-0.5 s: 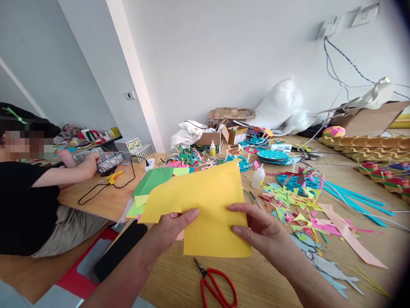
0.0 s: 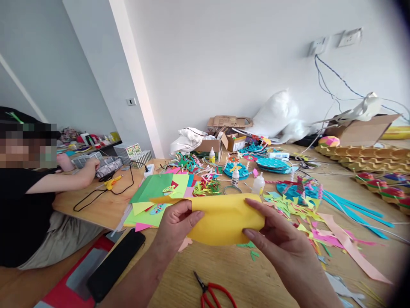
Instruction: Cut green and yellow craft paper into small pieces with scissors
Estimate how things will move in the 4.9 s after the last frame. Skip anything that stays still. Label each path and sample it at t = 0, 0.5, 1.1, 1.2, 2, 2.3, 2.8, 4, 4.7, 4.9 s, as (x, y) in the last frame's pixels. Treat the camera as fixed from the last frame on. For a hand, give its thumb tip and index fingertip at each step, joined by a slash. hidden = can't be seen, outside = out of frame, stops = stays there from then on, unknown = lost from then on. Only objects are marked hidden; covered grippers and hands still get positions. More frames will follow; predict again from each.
yellow craft paper sheet: (221, 218) (215, 209) (233, 211) (244, 213) (220, 190) (201, 165) (192, 162) (217, 271) (217, 266) (219, 269)
left hand: (205, 213)/(207, 209) (197, 202)/(195, 200) (198, 198)/(202, 187) (202, 201)/(204, 184) (206, 177)/(216, 164) (196, 154)/(207, 132) (181, 152)/(190, 125) (214, 232)/(218, 232) (206, 236)/(215, 235) (208, 238)/(214, 234)
right hand: (247, 228)/(246, 203) (252, 214)/(254, 192) (250, 206)/(243, 188) (249, 203)/(242, 186) (247, 165)/(241, 152) (236, 140)/(234, 128) (222, 135)/(219, 121) (240, 229)/(236, 232) (241, 234)/(239, 235) (240, 234)/(239, 237)

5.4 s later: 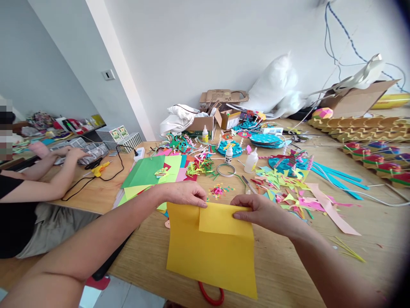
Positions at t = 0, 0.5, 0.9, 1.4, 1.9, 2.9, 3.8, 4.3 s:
right hand: (233, 214)/(232, 216) (218, 207)/(221, 217) (218, 211)/(223, 217) (219, 212)/(223, 215) (221, 208)/(224, 216) (227, 210)/(229, 216) (238, 203)/(237, 208) (238, 205)/(244, 212)

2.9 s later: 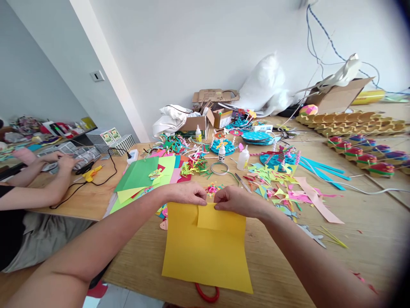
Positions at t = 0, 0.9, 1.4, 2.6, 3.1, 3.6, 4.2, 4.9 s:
yellow craft paper sheet: (206, 244) (204, 241) (210, 241) (206, 246) (193, 242) (201, 244) (199, 236) (205, 220)
left hand: (206, 205)/(200, 207) (202, 203)/(195, 206) (198, 203)/(192, 205) (202, 204)/(199, 208) (192, 201)/(186, 204) (200, 204)/(196, 207) (203, 202)/(195, 203) (206, 194)/(198, 194)
right hand: (220, 207)/(222, 213) (230, 200)/(230, 205) (231, 202)/(237, 208) (209, 204)/(213, 211) (240, 210)/(244, 219) (213, 208)/(218, 217) (215, 204)/(220, 213) (220, 200)/(220, 204)

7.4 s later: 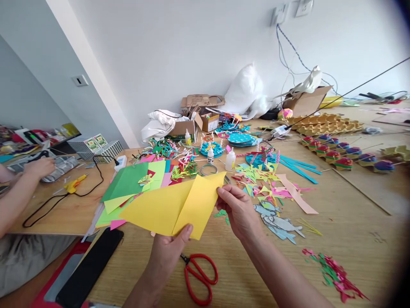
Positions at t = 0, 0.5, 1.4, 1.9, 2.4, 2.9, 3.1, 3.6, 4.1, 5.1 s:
yellow craft paper sheet: (176, 207) (102, 199) (192, 227) (216, 235) (229, 236) (227, 245) (226, 246) (231, 243) stops
red-handled scissors: (199, 274) (193, 273) (294, 258) (314, 270) (300, 248) (285, 256) (287, 260) (286, 256) (261, 239) (285, 253)
left hand: (191, 225)/(185, 216) (141, 204)/(122, 185) (185, 252)/(190, 239) (202, 264)/(212, 246) (210, 272)/(216, 257) (210, 272)/(214, 248) (209, 271)/(212, 248) (187, 251)/(185, 241) (254, 249)/(254, 245) (269, 271)/(267, 272)
right hand: (218, 188)/(218, 198) (202, 277)/(195, 275) (282, 253)/(279, 251) (295, 257)/(296, 271) (279, 248)/(285, 247) (277, 255)/(275, 253) (281, 259)/(278, 256) (286, 256)/(286, 256) (257, 244)/(253, 232) (271, 243)/(263, 251)

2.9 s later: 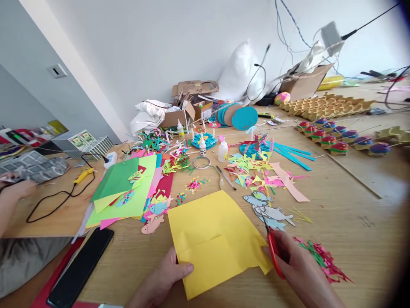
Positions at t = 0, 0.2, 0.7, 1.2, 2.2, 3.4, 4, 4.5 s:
red-handled scissors: (273, 246) (275, 250) (275, 246) (248, 233) (270, 247) (269, 269) (260, 273) (262, 274)
left hand: (196, 268)/(202, 242) (195, 268)/(201, 242) (176, 247)/(176, 236) (241, 244)/(242, 238) (254, 266)/(253, 266) (225, 243)/(223, 241) (224, 239)/(223, 240) (219, 285)/(232, 263)
right hand: (266, 245)/(264, 242) (269, 249)/(267, 245) (275, 246)/(275, 244) (245, 237)/(241, 225) (257, 238)/(250, 245) (263, 272)/(270, 290) (257, 281)/(266, 294) (262, 287)/(268, 297)

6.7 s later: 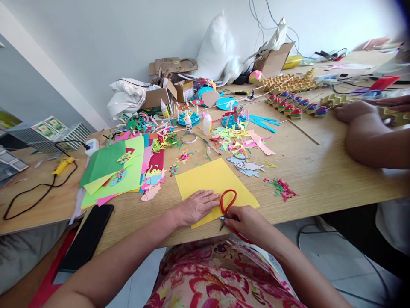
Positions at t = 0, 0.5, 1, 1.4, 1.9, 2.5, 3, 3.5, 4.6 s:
red-handled scissors: (229, 214) (226, 218) (221, 223) (241, 218) (251, 206) (225, 216) (218, 218) (216, 219) (221, 217)
left hand: (211, 211)/(221, 204) (211, 206)/(219, 200) (208, 203)/(217, 197) (209, 207)/(214, 195) (210, 204)/(207, 197) (203, 196)/(203, 197) (205, 199)/(208, 198) stops
right hand: (229, 221)/(232, 227) (224, 224)/(227, 230) (219, 231)/(223, 237) (235, 222)/(241, 232) (245, 211)/(251, 219) (224, 224)/(227, 230) (217, 226)/(220, 231) (215, 228)/(216, 232) (218, 226)/(221, 231)

